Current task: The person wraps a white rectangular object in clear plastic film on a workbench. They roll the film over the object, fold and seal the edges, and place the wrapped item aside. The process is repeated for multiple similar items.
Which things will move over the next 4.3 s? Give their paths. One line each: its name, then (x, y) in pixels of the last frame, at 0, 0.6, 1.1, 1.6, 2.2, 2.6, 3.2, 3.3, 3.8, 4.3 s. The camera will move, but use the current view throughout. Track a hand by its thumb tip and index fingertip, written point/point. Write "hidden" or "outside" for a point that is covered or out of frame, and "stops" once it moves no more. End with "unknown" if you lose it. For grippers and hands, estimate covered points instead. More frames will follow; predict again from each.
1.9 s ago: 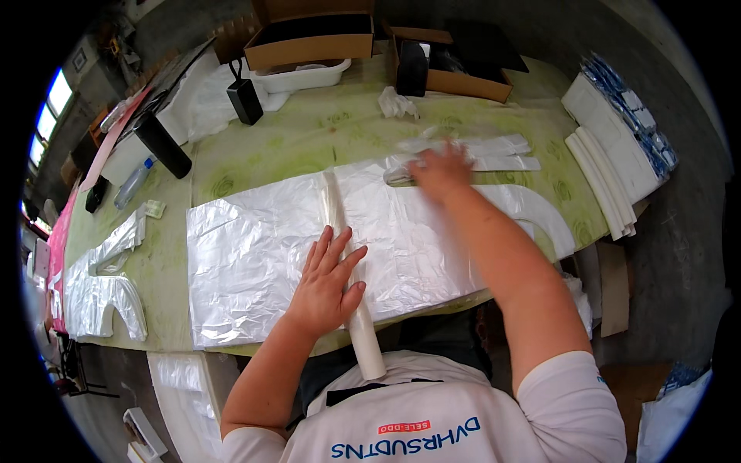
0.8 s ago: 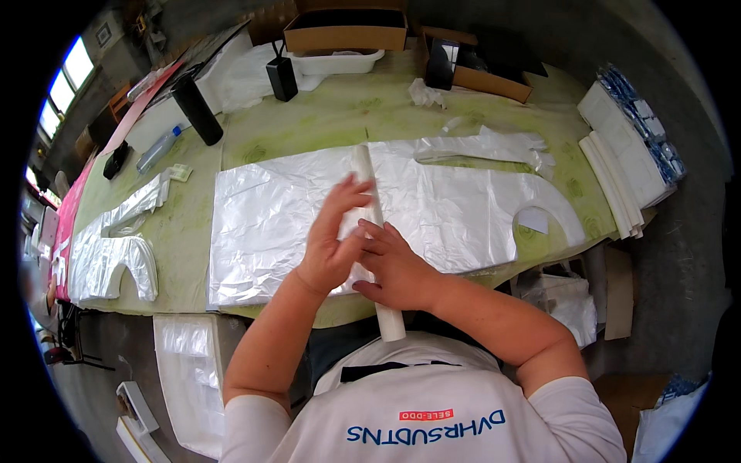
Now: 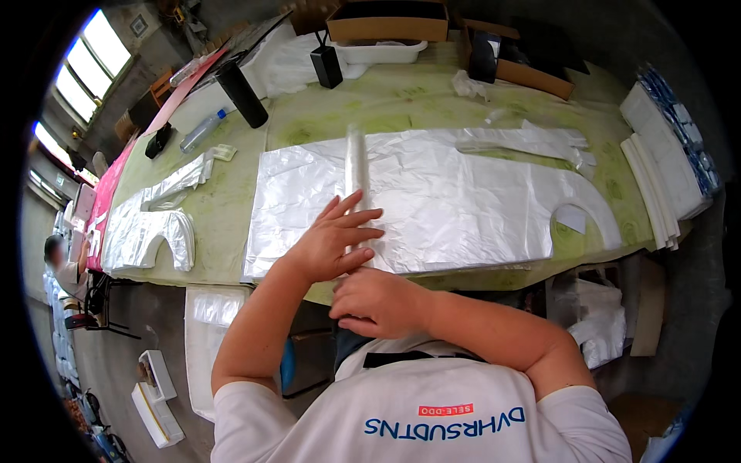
white rolling tube: (353, 218) (267, 232) (249, 218) (299, 239) (402, 269) (401, 269) (444, 253) (450, 251) (457, 260) (444, 251)
thin plastic film sheet: (318, 199) (268, 213) (249, 200) (295, 223) (400, 250) (401, 253) (438, 234) (443, 232) (449, 239) (436, 234)
left hand: (368, 249)/(373, 237) (282, 238)/(261, 204) (255, 239)/(235, 206) (295, 237)/(279, 202) (410, 278)/(376, 240) (418, 332)/(379, 286) (433, 282)/(436, 245) (444, 253)/(454, 229) (411, 163)/(399, 160) (396, 159)/(394, 163)
right hand: (349, 327)/(344, 319) (395, 338)/(391, 334) (401, 336)/(396, 331) (407, 312)/(401, 295) (424, 279)/(415, 285) (419, 289)/(410, 296) (455, 278)/(456, 264) (463, 280)/(463, 264) (476, 301)/(479, 277) (468, 311)/(472, 280)

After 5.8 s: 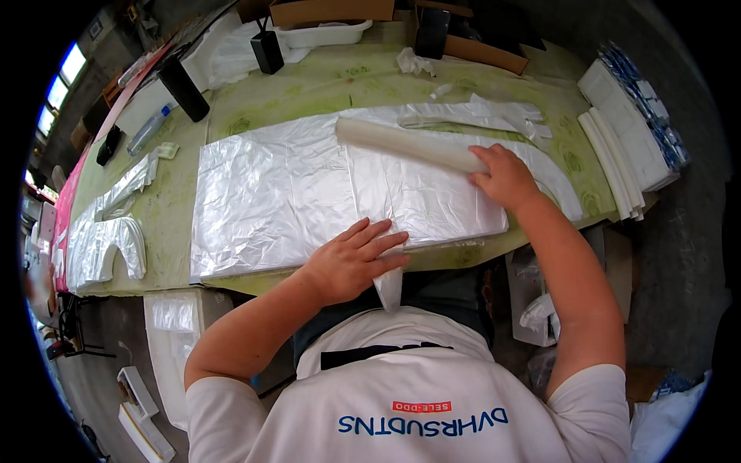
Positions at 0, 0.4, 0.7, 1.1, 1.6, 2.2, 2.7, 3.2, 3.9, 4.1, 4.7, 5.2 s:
thin plastic film sheet: (376, 220) (379, 232) (371, 201) (370, 205) (391, 226) (398, 235) (403, 209) (408, 207) (400, 273) (398, 291) (377, 292) (167, 352)
left hand: (370, 271)/(405, 255) (374, 271)/(403, 243) (362, 233)/(333, 178) (389, 245)/(381, 185) (387, 282)/(404, 227) (366, 255)/(392, 235) (389, 220)/(378, 222) (403, 228)/(415, 194) (393, 266)/(404, 260) (393, 276)/(401, 268) (362, 300)/(367, 292) (161, 356)/(161, 349)
right hand: (475, 181)/(474, 152) (411, 254)/(399, 232) (386, 217)/(388, 218) (383, 212)/(389, 200) (412, 259)/(415, 237) (420, 248)/(415, 229) (417, 227)/(423, 226) (419, 222)/(429, 208) (423, 266)/(420, 239) (411, 280)/(418, 256) (409, 279)/(410, 268) (387, 285)/(385, 277)

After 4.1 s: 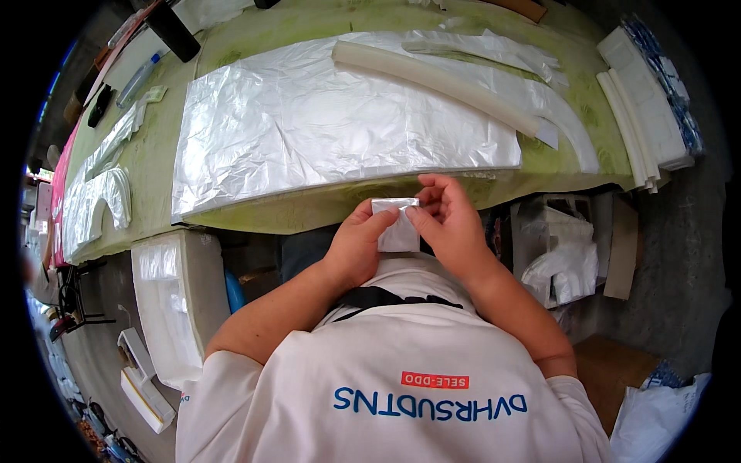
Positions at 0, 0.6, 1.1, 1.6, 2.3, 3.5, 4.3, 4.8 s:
white rolling tube: (440, 82) (440, 82) (440, 82) (440, 82) (426, 107) (419, 105) stops
thin plastic film sheet: (396, 223) (372, 225) (156, 303) (176, 295) hidden hidden hidden hidden
thin plastic film sheet: (357, 116) (357, 116) (357, 116) (357, 116) (357, 116) (390, 125) (394, 123) (404, 116)
left hand: (392, 206)/(401, 199) (356, 233)/(362, 225) (150, 308)/(150, 301) (167, 298)/(165, 291) (266, 177)/(270, 156) (472, 143)/(465, 134) (473, 129)/(461, 123) (446, 37)/(441, 37)
right hand: (412, 211)/(421, 185) (410, 212)/(412, 200) (384, 219)/(383, 209) (390, 212)/(388, 203) (458, 173)/(464, 126) (492, 204)/(496, 191) (505, 104)/(511, 75) (516, 104)/(532, 89)

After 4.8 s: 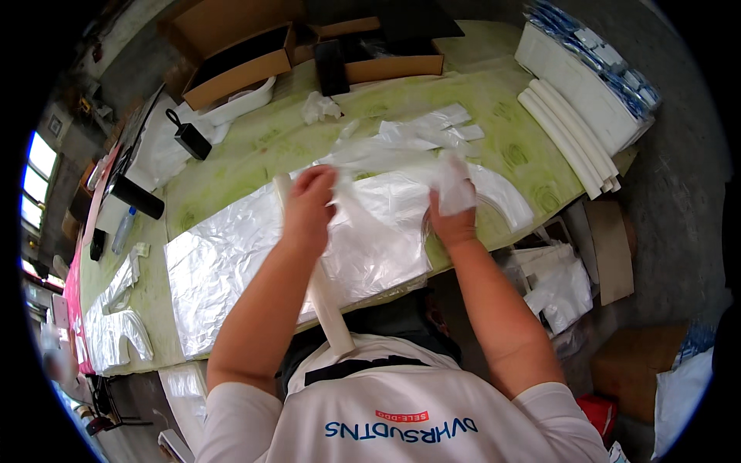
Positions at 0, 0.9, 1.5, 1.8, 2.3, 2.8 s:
white rolling tube: (313, 272) (293, 268) (280, 275) (273, 279) stops
thin plastic film sheet: (347, 226) (307, 253) (302, 253) (301, 250) (305, 254) (308, 252)
left hand: (330, 173)/(329, 171) (307, 282)/(295, 245) (304, 269)/(296, 251) (293, 288)/(290, 257) stops
right hand: (432, 189)/(445, 163) (336, 331)/(320, 310) (335, 284)/(324, 265) (288, 232)/(285, 208) (505, 134)/(529, 123) (335, 210)/(344, 182)

